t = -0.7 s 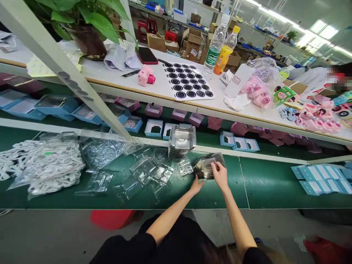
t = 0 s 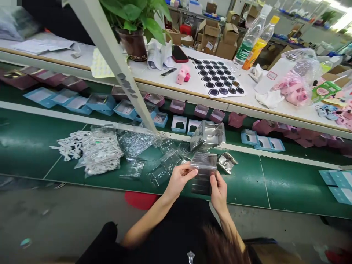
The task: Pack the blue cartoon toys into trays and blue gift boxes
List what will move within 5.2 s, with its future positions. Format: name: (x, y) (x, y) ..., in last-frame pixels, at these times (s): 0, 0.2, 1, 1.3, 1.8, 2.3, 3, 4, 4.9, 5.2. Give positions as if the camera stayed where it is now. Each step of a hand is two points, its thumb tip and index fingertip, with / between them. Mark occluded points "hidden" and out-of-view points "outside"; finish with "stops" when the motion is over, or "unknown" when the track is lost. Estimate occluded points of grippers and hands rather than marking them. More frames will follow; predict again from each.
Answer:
stack of clear plastic trays: (203, 172) (194, 170) (80, 227) (125, 238) (139, 221) (121, 217) (123, 224) (113, 211) (115, 193) (83, 215)
clear plastic tray: hidden hidden (167, 174) (142, 177) (142, 175) (109, 183) hidden hidden hidden hidden
clear plastic tray: hidden hidden hidden hidden hidden hidden (119, 188) (102, 161) hidden hidden
left hand: (200, 170)/(199, 174) (187, 170)/(188, 174) (57, 215)/(66, 220) (138, 197)/(145, 192) (137, 186)/(143, 190) (104, 197)/(105, 207) (111, 192)/(122, 192) (79, 212)/(92, 212) (95, 199)/(97, 204) (71, 216)/(67, 214)
right hand: (211, 175)/(206, 176) (202, 175)/(197, 176) (173, 170)/(168, 172) (149, 187)/(148, 192) (148, 183)/(145, 186) (129, 167)/(129, 158) (126, 177)/(126, 179) (103, 175)/(103, 166) (128, 174)/(131, 183) (136, 160)/(137, 168)

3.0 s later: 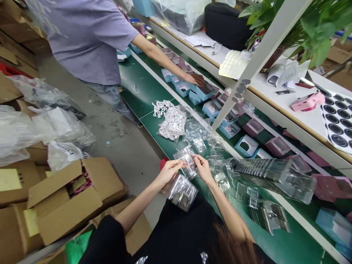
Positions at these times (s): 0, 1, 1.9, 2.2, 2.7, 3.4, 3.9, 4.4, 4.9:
stack of clear plastic trays: (180, 192) (174, 174) (186, 165) (164, 163) (186, 198) (183, 166) (177, 163) (188, 185) (184, 190)
clear plastic tray: (187, 161) (188, 134) hidden hidden hidden hidden hidden hidden hidden
clear plastic tray: hidden hidden hidden hidden hidden hidden (211, 165) (203, 159) (190, 158)
left hand: (185, 162)/(187, 166) (161, 159)/(163, 163) (178, 160)/(174, 163) (161, 159)/(158, 155) (197, 174)/(195, 178) (180, 162)/(175, 153) (177, 156)/(172, 150) (197, 166)/(195, 164) (192, 168)/(186, 172)
right hand: (195, 157)/(190, 157) (185, 145)/(185, 137) (202, 157)/(196, 164) (214, 152)/(206, 156) (201, 163)/(192, 165) (193, 162)/(193, 164) (213, 160)/(211, 162) (205, 161)/(203, 160) (192, 165)/(190, 163)

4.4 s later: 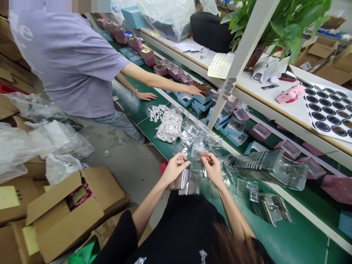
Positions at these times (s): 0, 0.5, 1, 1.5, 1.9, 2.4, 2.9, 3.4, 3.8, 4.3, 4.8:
stack of clear plastic trays: (186, 182) (182, 187) (180, 163) (190, 164) (189, 162) (190, 163) (211, 157) (207, 165) (207, 163) (210, 159) (211, 159)
clear plastic tray: (199, 155) (187, 156) (200, 143) hidden hidden hidden hidden hidden hidden hidden hidden
clear plastic tray: hidden hidden hidden hidden hidden hidden (173, 153) (177, 150) (184, 152) (191, 151) (191, 151)
left hand: (193, 162)/(192, 161) (189, 165)/(184, 170) (177, 157)/(177, 156) (187, 156)/(186, 157) (184, 153)/(182, 158) (183, 155)/(180, 162) (164, 151)/(166, 153) (170, 139)/(169, 144) (179, 142)/(178, 145) (209, 161)/(210, 163) (212, 155)/(208, 160)
right hand: (200, 158)/(199, 157) (189, 163)/(188, 161) (198, 140)/(196, 138) (191, 158)/(189, 159) (192, 155)/(190, 159) (192, 158)/(192, 164) (220, 151)/(216, 151) (213, 158)/(209, 157) (212, 156)/(208, 160) (216, 156)/(214, 163) (218, 154)/(215, 162)

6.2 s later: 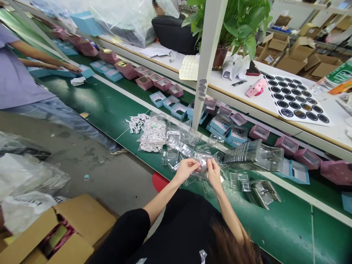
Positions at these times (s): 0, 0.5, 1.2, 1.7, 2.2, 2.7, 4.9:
stack of clear plastic trays: (202, 164) (213, 159) (211, 151) (213, 151) (208, 149) hidden hidden
clear plastic tray: hidden (189, 157) (155, 140) (173, 138) (179, 137) hidden hidden
left hand: (203, 164)/(199, 167) (184, 157)/(186, 158) (157, 143)/(155, 148) (168, 141)/(168, 137) (182, 139)/(183, 138) (180, 142)/(175, 138) outside
right hand: (209, 160)/(208, 168) (217, 158)/(214, 156) (213, 153)/(215, 157) (219, 147)/(219, 140) (209, 153)/(209, 145) (241, 192)/(238, 186) unknown

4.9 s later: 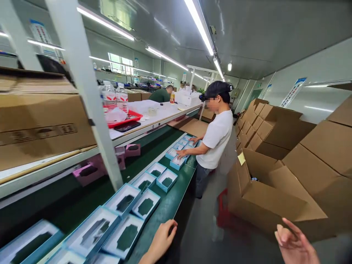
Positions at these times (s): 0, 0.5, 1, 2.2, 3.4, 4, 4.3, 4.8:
left hand: (177, 225)/(179, 227) (203, 176)/(203, 178) unknown
right hand: (301, 233)/(285, 220) (246, 168)/(244, 170) (241, 164)/(241, 165) (228, 157)/(228, 160) (205, 149)/(204, 152) (198, 135)/(195, 135) (195, 137)/(192, 137) (196, 142)/(195, 143)

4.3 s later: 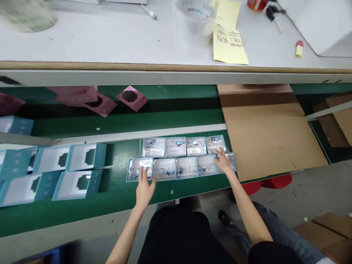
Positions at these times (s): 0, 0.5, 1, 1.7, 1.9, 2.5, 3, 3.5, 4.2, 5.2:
blue gift box with toy and tray: (140, 169) (140, 170) (129, 178) (129, 178) (130, 178) (123, 182) (125, 183) (138, 177) (137, 181) (137, 187)
blue gift box with toy and tray: (164, 169) (164, 169) (156, 171) (156, 170) (154, 171) (147, 182) (151, 182) (162, 178) (163, 179) (162, 182)
blue gift box with toy and tray: (186, 167) (187, 168) (179, 187) (181, 175) (180, 173) (180, 173) (174, 181) (182, 179) stops
left hand: (155, 175)/(149, 167) (155, 175)/(151, 164) (144, 179)/(140, 174) (144, 179)/(141, 173) (140, 181)/(140, 175) (133, 186)/(136, 181) (135, 187)/(138, 182) (151, 185)/(151, 176) (148, 188)/(148, 182) (150, 200)/(146, 198)
right hand: (216, 158)/(215, 151) (192, 179)/(192, 174) (175, 181)/(176, 181) (170, 176)/(178, 167) (155, 184)/(154, 181) (149, 177)/(149, 170) (179, 194)/(173, 193) (171, 190)/(171, 179) (171, 190)/(171, 179) (170, 193)/(170, 183)

